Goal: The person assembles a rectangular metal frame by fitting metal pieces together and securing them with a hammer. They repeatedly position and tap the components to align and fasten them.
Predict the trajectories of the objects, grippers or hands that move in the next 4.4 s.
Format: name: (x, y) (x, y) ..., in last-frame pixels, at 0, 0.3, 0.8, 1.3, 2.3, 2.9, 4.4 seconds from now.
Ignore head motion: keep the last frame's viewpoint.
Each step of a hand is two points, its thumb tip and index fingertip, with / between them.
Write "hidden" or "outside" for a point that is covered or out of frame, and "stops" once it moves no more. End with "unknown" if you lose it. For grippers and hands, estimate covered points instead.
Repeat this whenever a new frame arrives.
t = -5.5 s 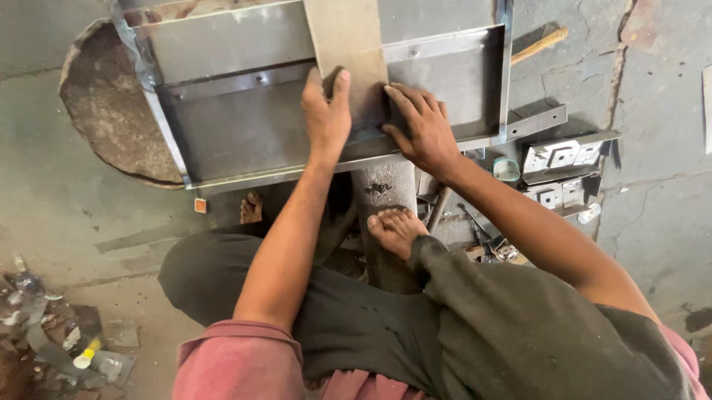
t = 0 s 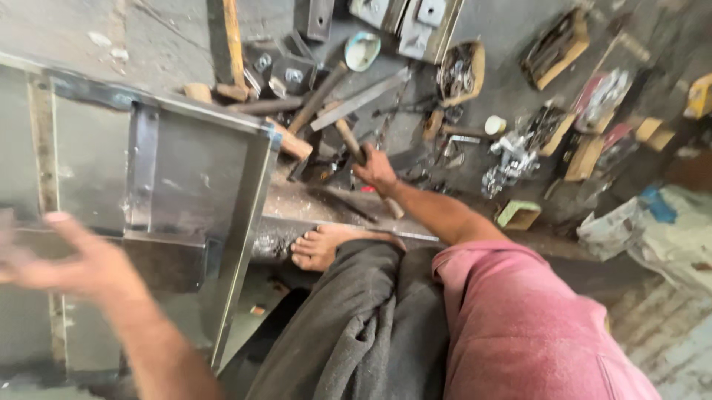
folded sheet-metal channel: (95, 260) (95, 260) (95, 260) (95, 260) (95, 260) (95, 260) (81, 253)
long metal shears: hidden hidden hidden hidden hidden (298, 331) (173, 185)
hammer with dark brown handle: (362, 159) (378, 106) (388, 122) stops
left hand: (54, 218)/(10, 236) (273, 189)/(235, 178) (257, 211)/(240, 204) (248, 243)/(245, 234) (267, 222)/(240, 222) (298, 356)/(302, 342) outside
right hand: (355, 165)/(363, 153) (385, 128)/(390, 114) (406, 79)/(409, 74) (368, 174)/(371, 167) (312, 168)/(312, 158) (287, 218)/(284, 200) (221, 228)/(229, 225)

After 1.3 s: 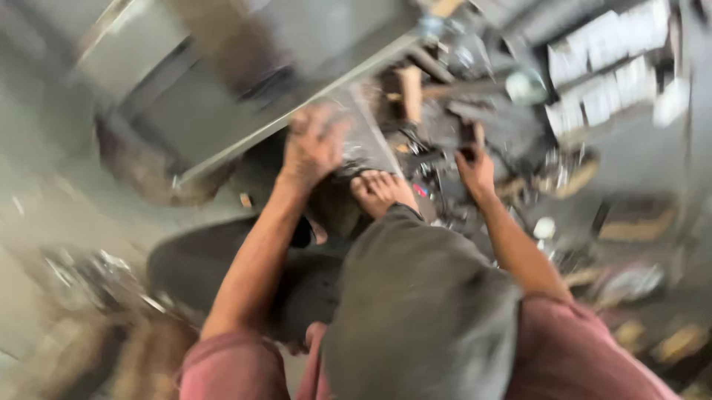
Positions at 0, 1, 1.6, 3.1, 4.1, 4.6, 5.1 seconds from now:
folded sheet-metal channel: (228, 39) (228, 39) (228, 39) (195, 23) (151, 191) (140, 234) hidden
long metal shears: hidden hidden (323, 254) outside (247, 129) (233, 143) (230, 157)
left hand: (339, 135)/(346, 122) (329, 145)/(304, 129) (310, 277)/(319, 268) outside unknown
right hand: (456, 154)/(461, 150) (437, 103)/(441, 96) (417, 122)/(419, 106) (389, 70)/(388, 78) (282, 169)/(279, 149) (300, 174)/(300, 171) (307, 187)/(295, 182)

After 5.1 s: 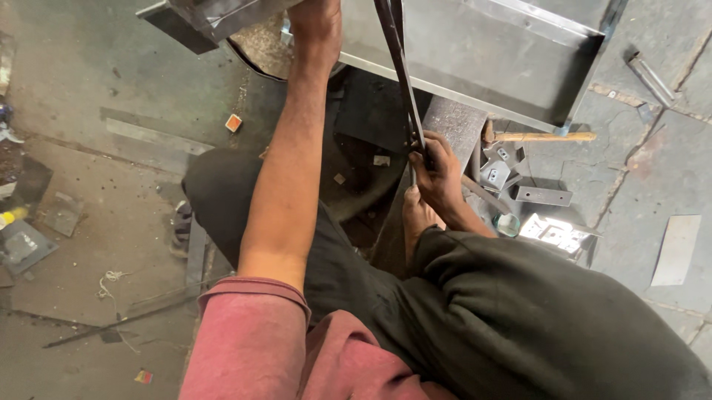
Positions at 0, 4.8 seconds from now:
long metal shears: (405, 83) (391, 101)
right hand: (412, 155)/(415, 143) (403, 152)/(411, 157)

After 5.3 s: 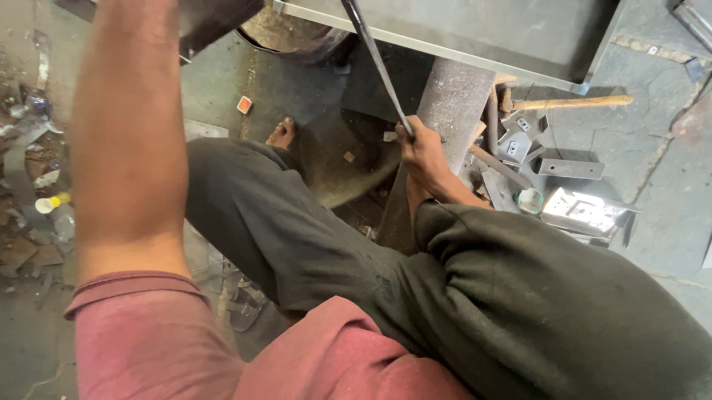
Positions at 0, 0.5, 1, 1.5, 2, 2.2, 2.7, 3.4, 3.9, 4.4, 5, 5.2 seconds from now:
folded sheet-metal channel: hidden (358, 41) (380, 55) (383, 60) (382, 60) (382, 61) (349, 63) (299, 31) (356, 69) (407, 96) (402, 102) (398, 111)
long metal shears: (380, 69) (423, 71) (424, 89) (424, 90) (420, 86) (420, 87) (410, 77) (367, 139) (383, 165) stops
right hand: (399, 126)/(402, 127) (421, 138)/(417, 130) (417, 130)/(418, 133) (418, 135)/(419, 122) (416, 134)/(417, 124) (416, 135)/(418, 127) (415, 131)/(419, 134) (382, 170)/(380, 161) (426, 158)/(422, 142) (465, 117)/(450, 103) (439, 121)/(457, 105) (460, 130)/(449, 114)

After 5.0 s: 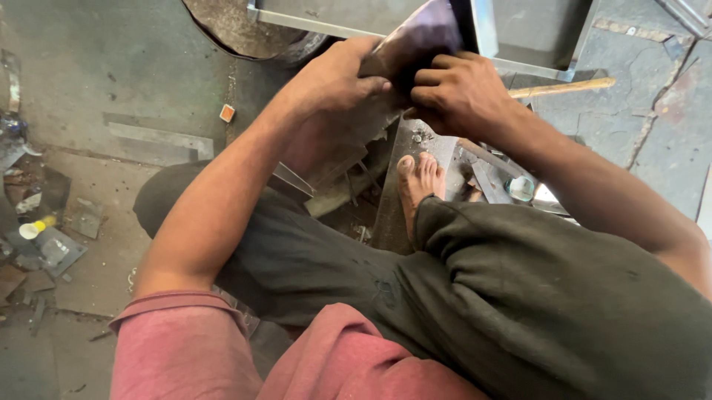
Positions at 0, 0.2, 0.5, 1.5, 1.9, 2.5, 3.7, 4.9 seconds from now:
folded sheet-metal channel: (373, 100) (369, 109) (337, 85) (382, 123) (372, 136) (391, 93) (424, 80) (415, 86)
hammer with yellowish wooden handle: (554, 89) (554, 89) (554, 89) (554, 89) (554, 89) (554, 89) (513, 91) (448, 79)
left hand: (385, 86)/(385, 52) (386, 94)/(392, 73) (342, 28)/(362, 28) (381, 124)/(381, 120) (371, 133)/(377, 112) (384, 95)/(390, 73) (431, 33)/(423, 26) (430, 36)/(437, 47)
right hand: (410, 116)/(426, 100) (431, 123)/(419, 109) (446, 107)/(439, 96) (441, 123)/(432, 115) (480, 118)/(489, 106) unknown

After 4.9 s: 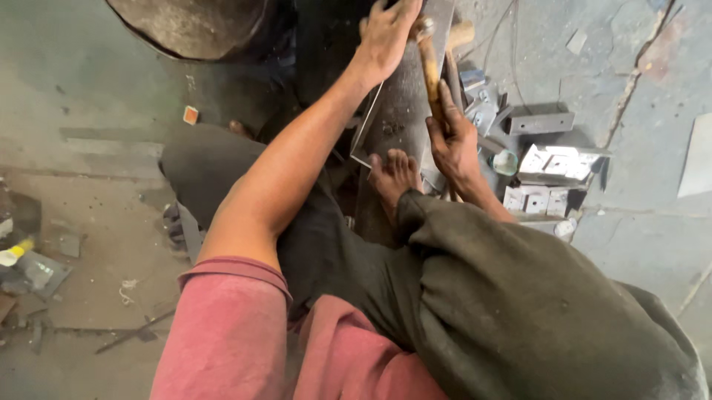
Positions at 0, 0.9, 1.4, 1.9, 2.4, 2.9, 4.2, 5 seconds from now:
folded sheet-metal channel: (398, 61) (386, 59) (417, 34) (423, 49) (398, 3) outside outside outside
hammer with yellowish wooden handle: (432, 80) (469, 105) (461, 152) stops
left hand: (410, 5)/(419, 13) (415, 25)/outside outside outside outside outside (384, 24)/(382, 18) unknown
right hand: (428, 120)/(440, 81) (453, 138)/(471, 113) (455, 105)/(452, 83) (448, 94)/(448, 102) (440, 60)/(451, 22) (439, 18)/outside (439, 26)/outside outside

